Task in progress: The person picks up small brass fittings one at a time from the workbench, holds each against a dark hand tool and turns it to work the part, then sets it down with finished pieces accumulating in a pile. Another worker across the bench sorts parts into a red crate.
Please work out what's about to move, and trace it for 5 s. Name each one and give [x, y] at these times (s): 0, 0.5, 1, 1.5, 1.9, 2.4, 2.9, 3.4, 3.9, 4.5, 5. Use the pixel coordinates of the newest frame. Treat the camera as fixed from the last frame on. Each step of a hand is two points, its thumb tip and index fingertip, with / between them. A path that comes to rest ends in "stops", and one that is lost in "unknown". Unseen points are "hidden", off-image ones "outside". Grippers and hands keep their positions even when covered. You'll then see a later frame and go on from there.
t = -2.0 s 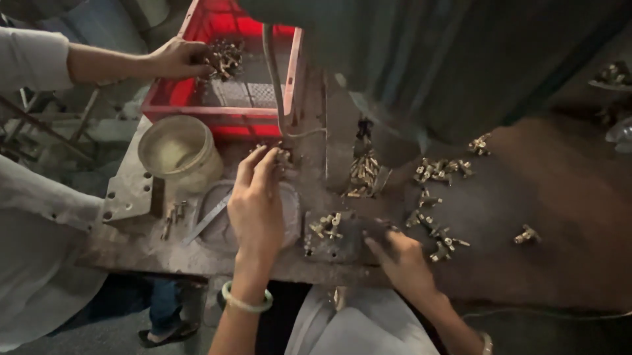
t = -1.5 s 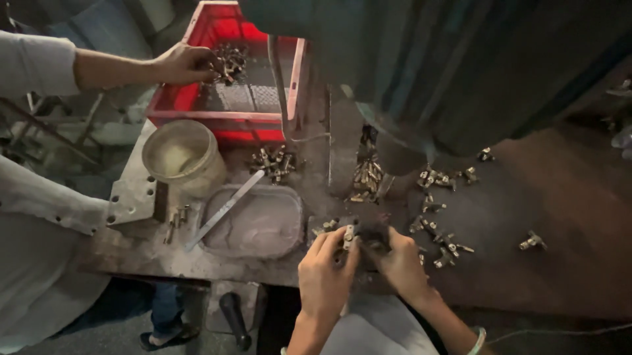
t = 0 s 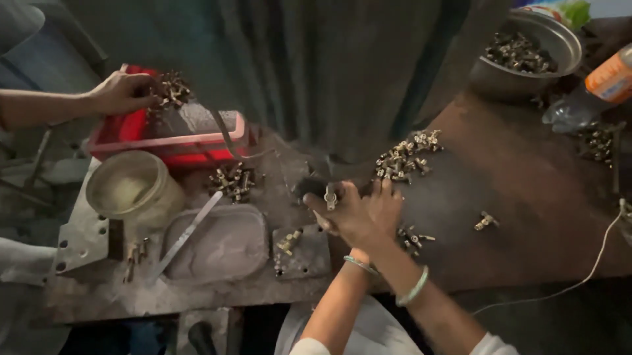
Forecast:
dark hand tool: [311, 189] [322, 182] [308, 186] [319, 179] [315, 184] [321, 174] [322, 173] [321, 176] [321, 182] [320, 182] [314, 194]
brass T fitting: [330, 197] [334, 195] [328, 192] [336, 187] [338, 186] [341, 184] [342, 184] [340, 188] [342, 192] [338, 195] [333, 199]
brass T fitting: [288, 242] [288, 242] [288, 242] [288, 242] [288, 242] [288, 242] [288, 242] [293, 230] [296, 253] [309, 260] hidden
left hand: [393, 208]/[395, 192] [328, 259]/[320, 239] [423, 246]/[419, 237] [306, 275]/[309, 257] [242, 249]/[243, 243] [283, 265]/[280, 257] [307, 261]/[301, 252] [293, 247]/[287, 227] [299, 261]/[293, 246] [304, 266]/[294, 246] [316, 223]/[319, 203]
right hand: [306, 201]/[321, 213] [312, 183]/[323, 191] [304, 195]/[315, 201] [310, 183]/[328, 193] [309, 188]/[316, 199] [311, 180]/[317, 185] [312, 181]/[318, 185] [312, 184]/[317, 187] [313, 188]/[315, 184] [312, 188]/[318, 192] [325, 212]/[321, 203]

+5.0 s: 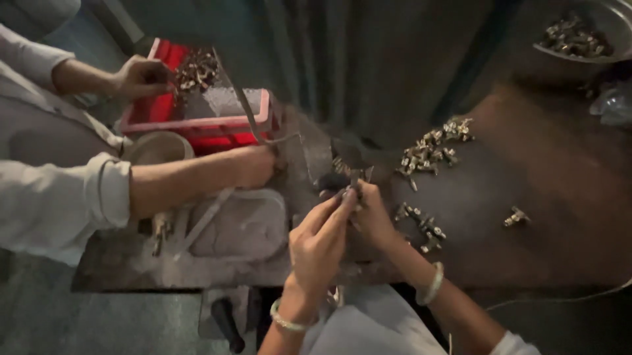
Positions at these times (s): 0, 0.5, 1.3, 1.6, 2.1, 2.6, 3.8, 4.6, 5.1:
dark hand tool: [335, 183] [350, 210] [470, 262] [466, 267] [470, 274] [463, 283] [448, 276] [444, 215] [459, 222]
brass T fitting: [354, 189] [357, 227] hidden hidden hidden hidden hidden hidden hidden
left hand: [335, 214]/[339, 193] [355, 243]/[349, 225] [233, 182]/[229, 172] [222, 185]/[217, 178] [224, 169]/[223, 161] [213, 169]/[204, 164] [132, 160]/[122, 164] [360, 247]/[365, 225] [401, 197]/[414, 188]
right hand: [345, 202]/[341, 193] [356, 247]/[355, 224] [444, 274]/[458, 252] [442, 282]/[455, 257] [449, 289]/[461, 263] [440, 301]/[453, 275] [427, 294]/[434, 276] [425, 224]/[438, 207] [444, 227]/[452, 217]

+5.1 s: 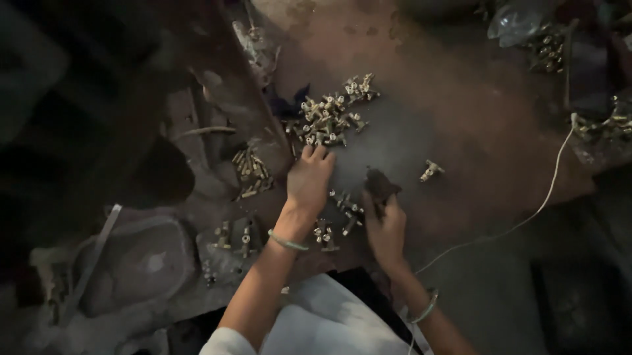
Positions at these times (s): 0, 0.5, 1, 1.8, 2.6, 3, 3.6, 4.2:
dark hand tool: [379, 186] [387, 185] [443, 165] [437, 166] [427, 163] [429, 160] [425, 163] [429, 166]
pile of brass fittings: [332, 114] [332, 114] [345, 109] [351, 173] [353, 190] [353, 193] [350, 186] [355, 184]
left hand: [319, 174]/[329, 161] [329, 185]/[330, 170] [352, 106]/[333, 83] [351, 127]/[330, 113] [367, 124]/[346, 104] [376, 110]/[374, 87] [318, 120]/[318, 103] [336, 183]/[354, 163]
right hand: [365, 196]/[372, 182] [372, 197]/[375, 206] [416, 166]/[429, 166] [414, 164]/[425, 171] [409, 170]/[420, 167] [410, 169]/[423, 160] [407, 171]/[418, 165] [416, 170]/[418, 172]

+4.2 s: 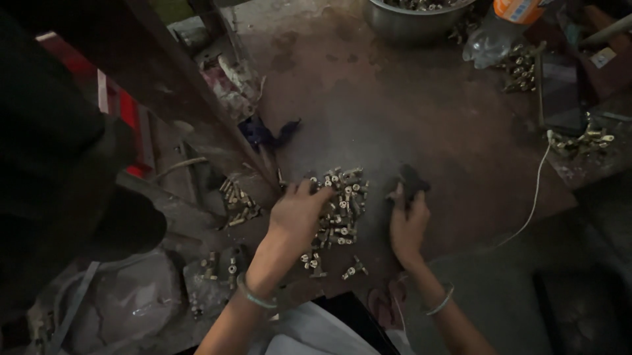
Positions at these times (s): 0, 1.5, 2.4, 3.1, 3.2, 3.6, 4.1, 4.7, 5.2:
dark hand tool: [410, 184] [346, 164] [241, 251] [244, 225] [240, 224] [235, 222] [230, 222] [225, 222] [232, 220]
brass T fitting: [232, 271] [232, 271] [207, 265] [222, 226] [219, 222] [209, 225] [208, 222] [206, 222] [213, 217]
pile of brass fittings: [337, 207] [315, 207] stops
left hand: [317, 208]/[333, 187] [350, 255]/[324, 216] [199, 284]/[184, 266] [214, 248]/[198, 226] [209, 245]/[193, 223] [291, 236]/[278, 226] [282, 251]/[268, 234] [330, 247]/[324, 249] [334, 242]/[332, 237]
right hand: [398, 189]/[401, 190] [340, 171]/[349, 172] [259, 267]/[243, 260] [238, 245]/[230, 233] [231, 241]/[223, 227] [217, 237]/[217, 230] [212, 239]/[212, 233] [209, 238]/[208, 233] [213, 235]/[210, 224]

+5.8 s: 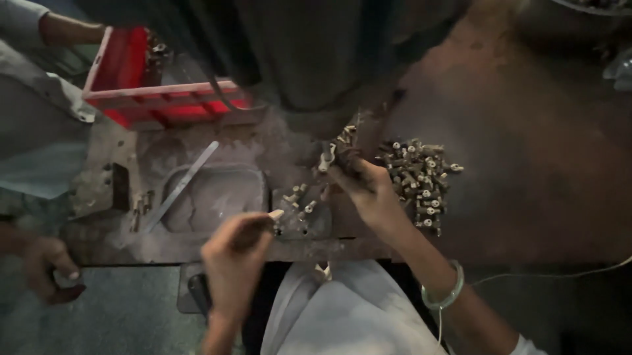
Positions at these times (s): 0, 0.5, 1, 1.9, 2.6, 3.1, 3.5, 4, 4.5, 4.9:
dark hand tool: [349, 162] [346, 166] [346, 167] [353, 173] [346, 163] [346, 161] [353, 167] [345, 232] [333, 204] [354, 170]
brass T fitting: [294, 195] [294, 195] [294, 195] [306, 195] [315, 221] [317, 231] [279, 188] [294, 199] stops
brass T fitting: [327, 158] [328, 163] [329, 163] [331, 167] [327, 158] [330, 157] [330, 163] [325, 223] hidden hidden
brass T fitting: [307, 209] [307, 209] [307, 209] [307, 209] [307, 209] [307, 209] [307, 209] [307, 209] [311, 199] [338, 161]
small brass pin: [275, 214] [252, 212] [294, 227] hidden hidden hidden hidden hidden hidden hidden
left hand: [267, 231]/[265, 215] [249, 214]/[249, 205] [289, 239]/[285, 231] [306, 201]/[297, 182] [313, 229]/[305, 213] [313, 237]/[305, 217] [279, 206]/[259, 176] [312, 230]/[310, 216] [305, 211]/[300, 193] [330, 172]/[324, 153]
right hand: [330, 177]/[327, 168] [333, 175]/[327, 174] [334, 176]/[327, 172] [335, 179]/[331, 176] [333, 177]/[326, 172] [333, 173]/[325, 170] [338, 176]/[333, 174] [339, 240]/[339, 224] [337, 220]/[332, 206] [340, 180]/[336, 177]

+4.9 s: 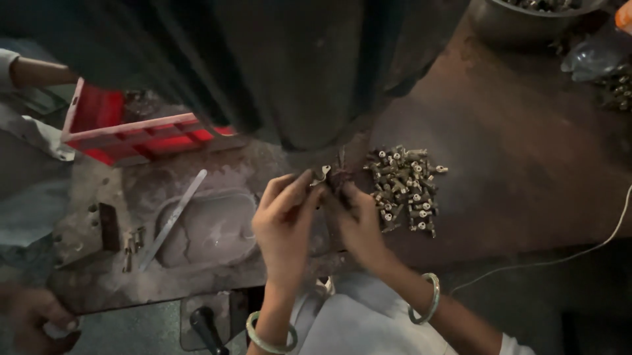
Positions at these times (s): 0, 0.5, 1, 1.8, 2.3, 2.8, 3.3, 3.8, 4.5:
dark hand tool: [340, 184] [338, 185] [333, 186] [331, 173] [337, 181] stops
small brass pin: hidden hidden hidden hidden hidden [241, 232] [297, 248] hidden hidden
left hand: [317, 190]/[309, 172] [351, 196]/[313, 195] [345, 235]/[351, 228] [345, 233]/[353, 215] [258, 237]/[257, 226] [232, 238]/[232, 227] [297, 263]/[290, 255] [307, 244]/[297, 211] [311, 240]/[308, 227]
right hand: [327, 196]/[322, 192] [317, 194]/[315, 184] [322, 197]/[318, 191] [324, 194]/[317, 192] [322, 191]/[315, 189] [321, 191]/[315, 189] [323, 189]/[316, 188] stops

